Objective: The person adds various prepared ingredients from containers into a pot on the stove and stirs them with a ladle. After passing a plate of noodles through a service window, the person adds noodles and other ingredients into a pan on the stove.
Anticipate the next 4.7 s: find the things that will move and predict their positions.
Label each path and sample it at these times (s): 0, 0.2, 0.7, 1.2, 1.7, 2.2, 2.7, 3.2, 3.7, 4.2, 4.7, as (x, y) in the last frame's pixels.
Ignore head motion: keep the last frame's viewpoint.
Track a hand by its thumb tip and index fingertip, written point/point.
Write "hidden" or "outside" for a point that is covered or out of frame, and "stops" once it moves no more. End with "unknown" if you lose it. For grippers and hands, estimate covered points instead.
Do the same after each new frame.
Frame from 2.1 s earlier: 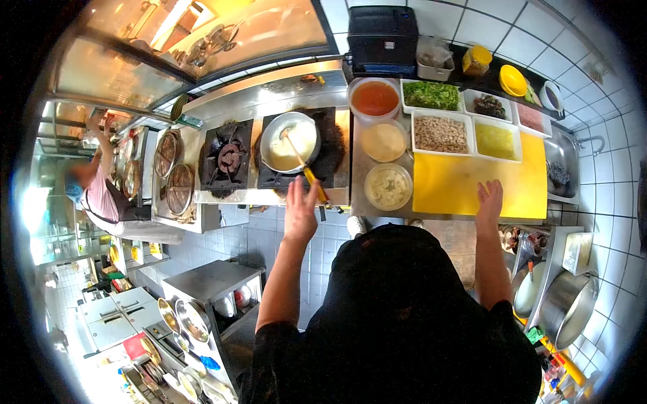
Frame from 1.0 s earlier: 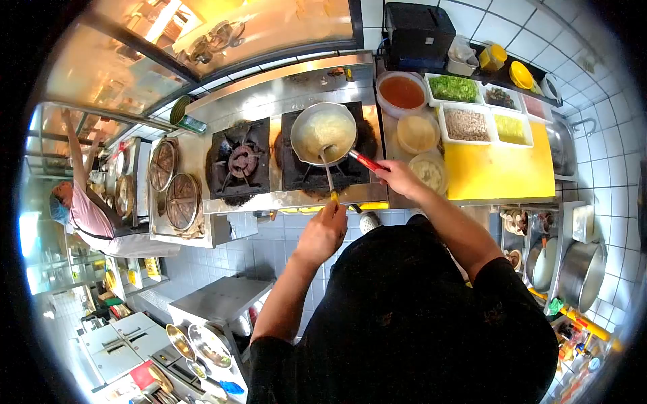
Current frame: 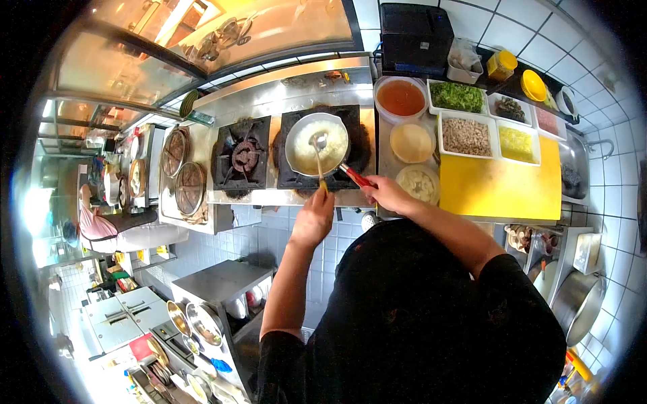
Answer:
metal ladle with yellow handle: (319, 168) (318, 167) (330, 178) (328, 167) (336, 165) (339, 171) (353, 168) (498, 149) (497, 165) (480, 158) (458, 155)
left hand: (329, 208)/(331, 200) (330, 210)/(333, 197) (345, 210)/(346, 202) (337, 196)/(335, 195) (340, 194)/(342, 187) (345, 206)/(347, 192) (356, 201)/(361, 182) (483, 188)/(496, 176) (483, 195)/(492, 184) (469, 180)/(474, 170) (445, 171)/(446, 163)
right hand: (363, 189)/(364, 187) (365, 190)/(363, 186) (373, 195)/(368, 186) (372, 200)/(369, 184) (390, 193)/(389, 175) (476, 175)/(479, 166) (491, 175)/(493, 168) (486, 160)/(490, 159) (487, 158)/(490, 159) (485, 147)/(487, 138) (476, 147)/(478, 134)

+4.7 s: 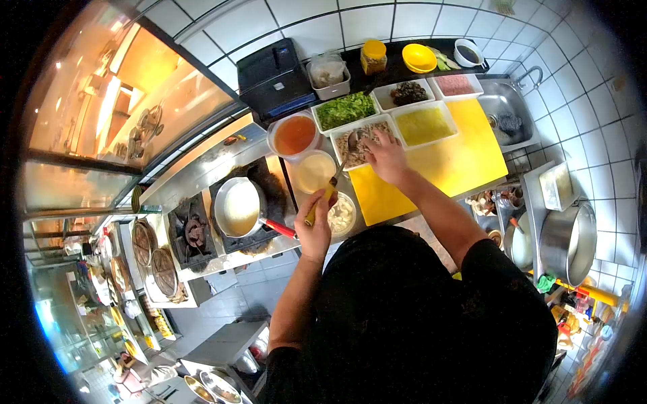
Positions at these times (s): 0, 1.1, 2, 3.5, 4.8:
metal ladle with yellow handle: (336, 178) (249, 238) (415, 147) (422, 138) (246, 249)
left hand: (324, 201)/(324, 191) (275, 272)/(270, 261) (419, 190)/(422, 173) (417, 161)/(414, 154) (283, 272)/(270, 263)
right hand: (367, 155)/(365, 141) (402, 174)/(408, 152) (451, 90)/(456, 81) (455, 77)/(455, 78) (234, 198)/(234, 197)

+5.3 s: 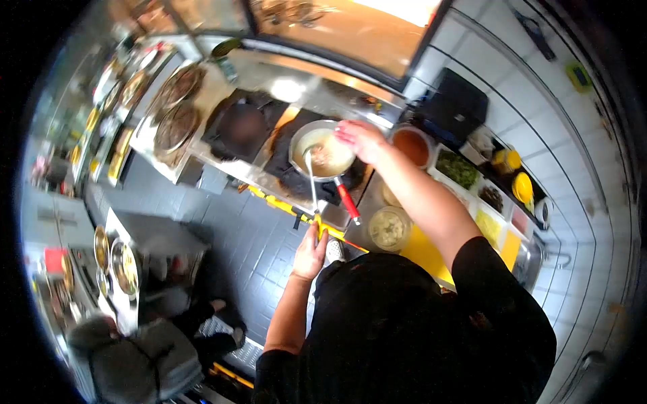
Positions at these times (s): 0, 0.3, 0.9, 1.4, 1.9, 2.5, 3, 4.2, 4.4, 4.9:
metal ladle with yellow handle: (313, 194) (316, 200) (464, 219) (510, 218) (509, 207) (510, 211) (408, 207) (353, 195) stops
white tray of yellow-green chopped vegetables: (488, 225) (488, 225) (488, 225) (488, 225) (488, 225) (488, 225) (488, 225) (491, 243) (499, 243) (501, 244)
left hand: (321, 243)/(325, 230) (324, 247)/(329, 235) (443, 258)/(456, 250) (502, 239)/(507, 231) (504, 198)/(502, 199) (502, 207)/(499, 205) (400, 237)/(396, 225) (357, 235)/(359, 220) stops
right hand: (343, 123)/(339, 123) (413, 149)/(408, 149) (530, 222)/(527, 221) (520, 222)/(519, 222) (529, 222)/(530, 222) (510, 218)/(509, 225) (505, 223)/(505, 223) (501, 253)/(500, 251) (509, 243)/(510, 244) (493, 208)/(491, 207)

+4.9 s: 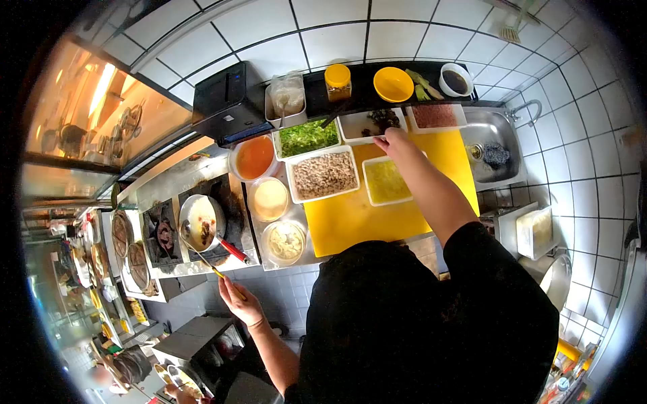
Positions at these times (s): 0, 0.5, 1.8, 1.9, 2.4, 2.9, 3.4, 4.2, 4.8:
metal ladle with yellow handle: (206, 263) (203, 263) (202, 254) (203, 253) (202, 256) (204, 262) (201, 259) (202, 260) (227, 245)
white tray of yellow-green chopped vegetables: (389, 181) (389, 181) (389, 181) (389, 181) (386, 158) (375, 127) stops
white tray of dark chopped pieces: (371, 124) (387, 136) (459, 204) (457, 202) (457, 202) (457, 202) (457, 202) (406, 165) (392, 162)
left hand: (234, 285)/(224, 275) (229, 284)/(219, 276) (221, 273)/(213, 262) (221, 273)/(214, 262) (225, 278)/(215, 268) (227, 284)/(218, 274) (223, 283)/(215, 273) (220, 281)/(213, 271) (235, 277)/(232, 264)
right hand: (385, 130)/(385, 130) (407, 137)/(408, 138) (467, 205)/(465, 212) (437, 206)/(428, 220) (404, 167)/(397, 169) (388, 138)/(384, 137) (461, 154)/(465, 151) (437, 172)/(435, 172) (423, 175)/(433, 163)

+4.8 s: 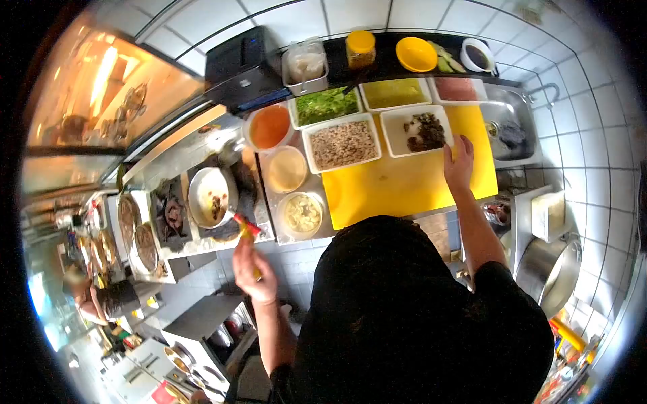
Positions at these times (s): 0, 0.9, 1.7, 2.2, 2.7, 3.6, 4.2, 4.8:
metal ladle with yellow handle: (244, 217) (322, 136) (300, 125) (291, 134) (271, 159) (207, 234) (198, 236) (201, 249)
left hand: (252, 252)/(250, 238) (347, 164)/(344, 162) (285, 135)/(290, 132) (267, 142)/(271, 139) (243, 179)/(251, 172) (229, 250)/(226, 249) (216, 254)/(212, 250) (218, 279)/(213, 266)
right hand: (446, 147)/(457, 135) (445, 172)/(451, 157) (459, 175)/(464, 162) (458, 179)/(463, 167) (450, 180)/(454, 165) (417, 187)/(421, 172) (401, 206)/(403, 192) (405, 197)/(406, 183)

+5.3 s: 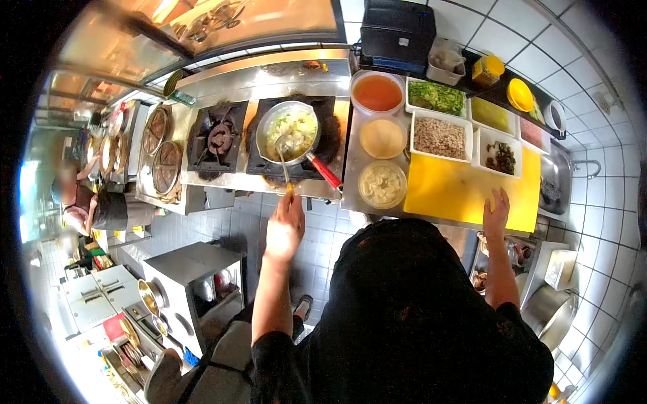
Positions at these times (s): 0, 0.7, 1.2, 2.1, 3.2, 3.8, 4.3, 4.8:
metal ladle with yellow handle: (286, 174) (364, 136) (395, 115) (308, 151) (393, 178) (388, 174) (366, 167) (311, 160)
left hand: (298, 210)/(298, 196) (362, 175)/(366, 162) (395, 130)/(396, 123) (314, 180)/(313, 168) (390, 220)/(394, 208) (379, 202)/(383, 192) (335, 190)/(339, 182) (336, 178)/(324, 164)
right hand: (489, 201)/(494, 189) (490, 204)/(493, 208) (502, 221)/(505, 219) (498, 193)/(500, 189) (494, 199)/(497, 194) (494, 195)/(497, 190) (496, 195)/(499, 187) (475, 171)/(479, 159)

